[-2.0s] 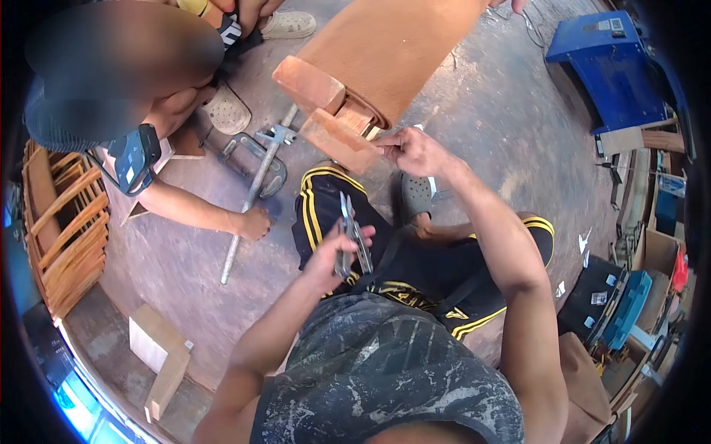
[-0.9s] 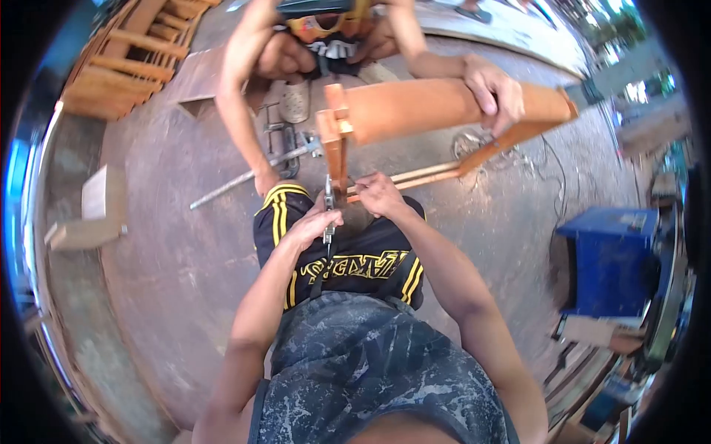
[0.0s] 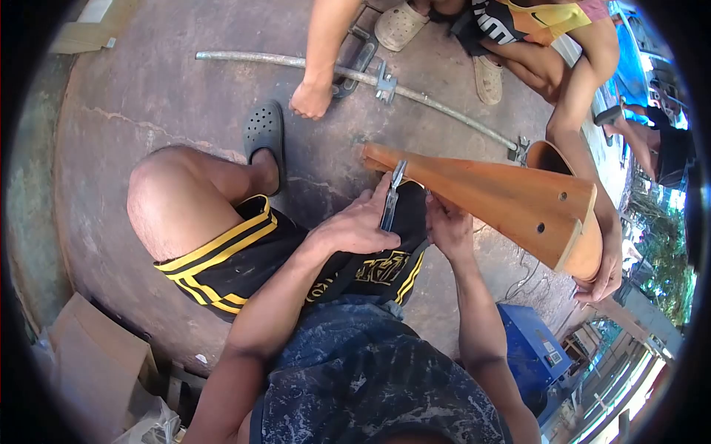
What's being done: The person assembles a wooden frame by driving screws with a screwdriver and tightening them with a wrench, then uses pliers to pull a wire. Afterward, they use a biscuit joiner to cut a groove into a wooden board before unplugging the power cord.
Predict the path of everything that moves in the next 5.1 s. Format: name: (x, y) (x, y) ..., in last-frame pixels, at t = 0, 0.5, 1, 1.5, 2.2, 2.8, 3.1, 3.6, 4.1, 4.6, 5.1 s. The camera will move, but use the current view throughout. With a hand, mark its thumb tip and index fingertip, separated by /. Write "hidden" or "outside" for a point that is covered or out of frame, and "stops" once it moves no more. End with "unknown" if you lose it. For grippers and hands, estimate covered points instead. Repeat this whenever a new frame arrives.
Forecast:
metal locking pliers: (392, 196) (393, 194) (394, 197) (392, 196) (395, 193) (393, 192) (393, 192) (377, 206) (369, 196) (367, 198) (389, 236)
thin dark screwdriver: hidden hidden hidden hidden hidden (432, 195) (433, 190) (432, 185) (432, 180) stops
left hand: (392, 239)/(383, 173) (388, 233)/(383, 168) (395, 238)/(392, 172) (385, 238)/(387, 169) (390, 238)/(386, 169) (385, 232)/(387, 169) (389, 230)/(387, 171) (363, 237)/(375, 193) (352, 218)/(372, 178) (351, 230)/(362, 214) (363, 260)/(365, 257)
right hand: (431, 197)/(425, 191) (433, 199)/(428, 185) (433, 201)/(428, 189) (433, 201)/(429, 188) (434, 201)/(431, 192) (434, 198)/(432, 184) (435, 196)/(433, 186) (435, 191)/(434, 181) (435, 187)/(434, 178) (434, 185)/(431, 177) (432, 186)/(428, 180)

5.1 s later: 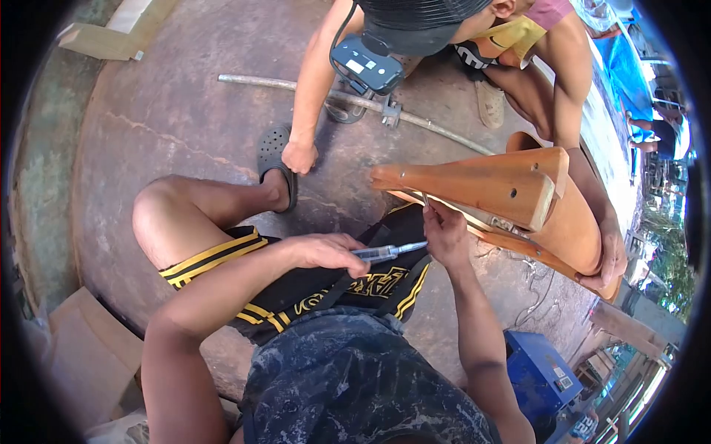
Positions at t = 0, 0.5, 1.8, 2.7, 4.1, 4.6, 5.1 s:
metal locking pliers: (383, 253) (334, 174) (366, 165) stops
left hand: (357, 274)/(360, 273) (314, 210)/(310, 205) (334, 171)/(339, 174) (343, 169)/(339, 162) (342, 169)/(357, 164) (341, 157)/(358, 158) (341, 164)/(356, 159)

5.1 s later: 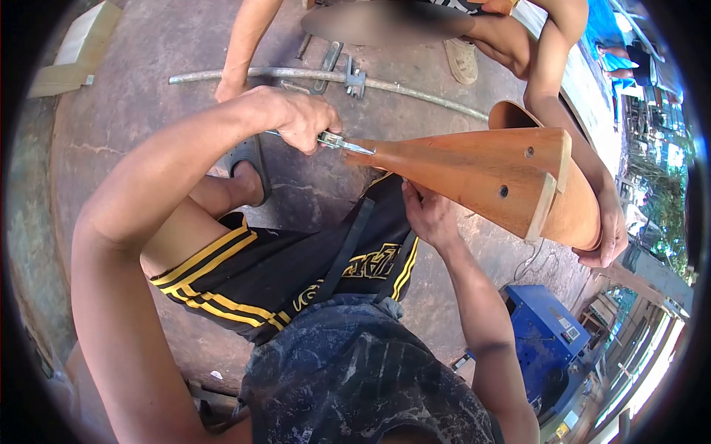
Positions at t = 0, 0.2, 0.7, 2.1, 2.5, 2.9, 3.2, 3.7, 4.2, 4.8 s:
left hand: (307, 146)/(323, 138) (307, 149)/(319, 141) (306, 148)/(317, 139) (317, 146)/(338, 131) (319, 148)/(340, 135) (318, 147)/(336, 136) (319, 145)/(336, 134) (323, 145)/(342, 135) stops

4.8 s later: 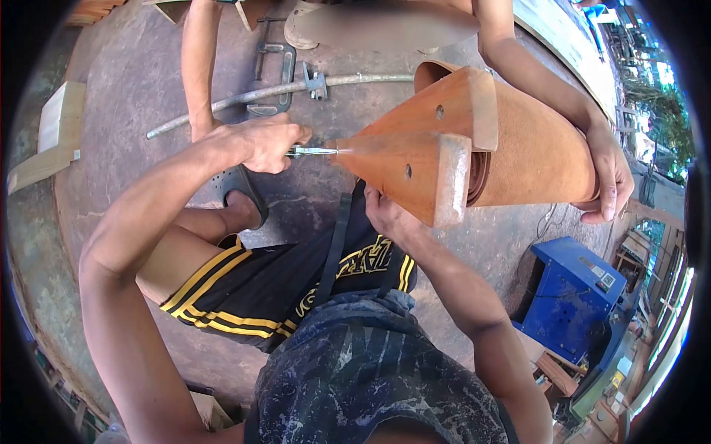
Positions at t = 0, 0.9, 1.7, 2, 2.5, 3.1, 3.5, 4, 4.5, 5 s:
metal locking pliers: (304, 151) (270, 184) (295, 163) (290, 173) (292, 167) (296, 162) stops
left hand: (283, 161)/(298, 144) (271, 186)/(284, 182) (279, 202)/(281, 156) (266, 201)/(289, 164) (267, 190)/(296, 155) (269, 175)/(294, 154) (272, 172)/(298, 153) (272, 174)/(294, 156) (272, 170)/(291, 162) (273, 171)/(290, 164)
right hand: (374, 186)/(373, 173) (380, 183)/(373, 179) (410, 181)/(401, 164) (384, 195)/(378, 183) (386, 197)/(383, 195) (377, 179)/(382, 197) (379, 181)/(382, 189) (382, 184)/(383, 186) (421, 171)/(408, 164) (418, 179)/(405, 164)

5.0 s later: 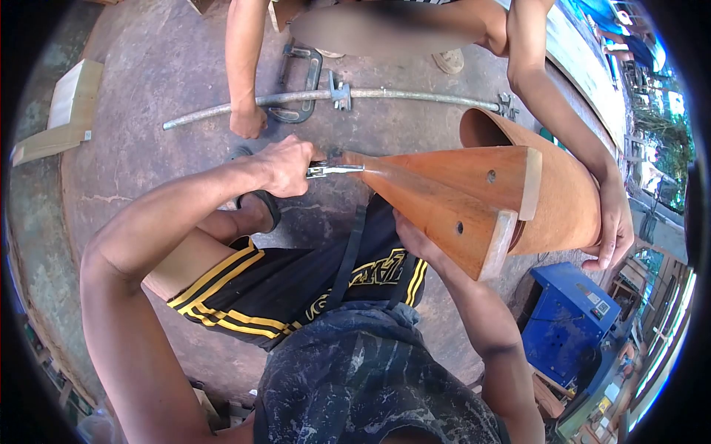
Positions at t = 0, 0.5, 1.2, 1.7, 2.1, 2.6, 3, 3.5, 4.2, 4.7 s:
metal locking pliers: (325, 171) (328, 170) hidden hidden hidden (273, 176) (287, 197) (290, 178) (301, 185) (339, 170)
thin dark screwdriver: hidden hidden hidden hidden hidden (421, 203) (443, 231) stops
left hand: (298, 175)/(314, 170) (299, 176)/(323, 163) (395, 187)/(412, 175) (409, 198)/(424, 183) (379, 192)/(390, 172) (282, 196)/(291, 167) (304, 230)/(302, 190) (296, 200)/(304, 174) (300, 184)/(323, 181) (323, 185)/(347, 166)
right hand: (435, 197)/(424, 181) (394, 224)/(395, 196) (415, 215)/(403, 206) (402, 206)/(404, 206) (402, 203)/(401, 194) (402, 203)/(403, 179) (386, 287)/(413, 240) (280, 233)/(327, 193) (243, 197)/(311, 192) (297, 164)/(324, 165)

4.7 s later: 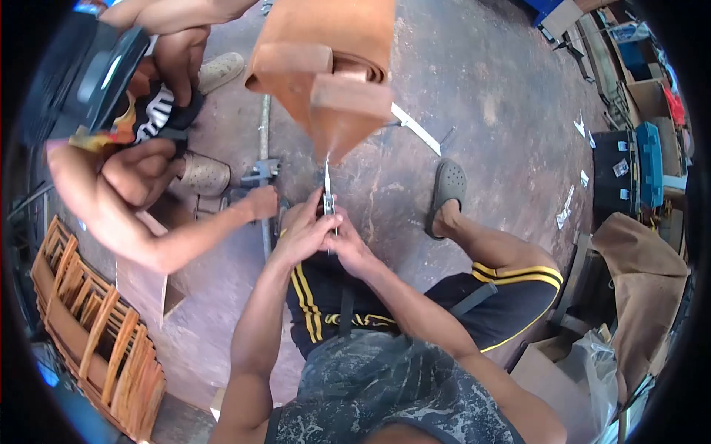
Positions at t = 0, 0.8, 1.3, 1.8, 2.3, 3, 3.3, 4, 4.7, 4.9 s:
left hand: (339, 222)/(325, 191) (325, 209)/(325, 185) (306, 224)/(301, 207) (315, 254)/(301, 207) (320, 257)/(311, 220) (322, 258)/(309, 217) (321, 258)/(308, 219) (321, 255)/(311, 215) (324, 265)/(309, 215) (324, 263)/(316, 215)
right hand: (320, 241)/(324, 210) (306, 226)/(306, 213) (311, 225)/(309, 214) (309, 219)/(314, 220) (311, 223)/(314, 215) (311, 220)/(315, 210) (312, 222)/(315, 213) (315, 218)/(316, 210) (315, 218)/(315, 211) (317, 215)/(321, 209)

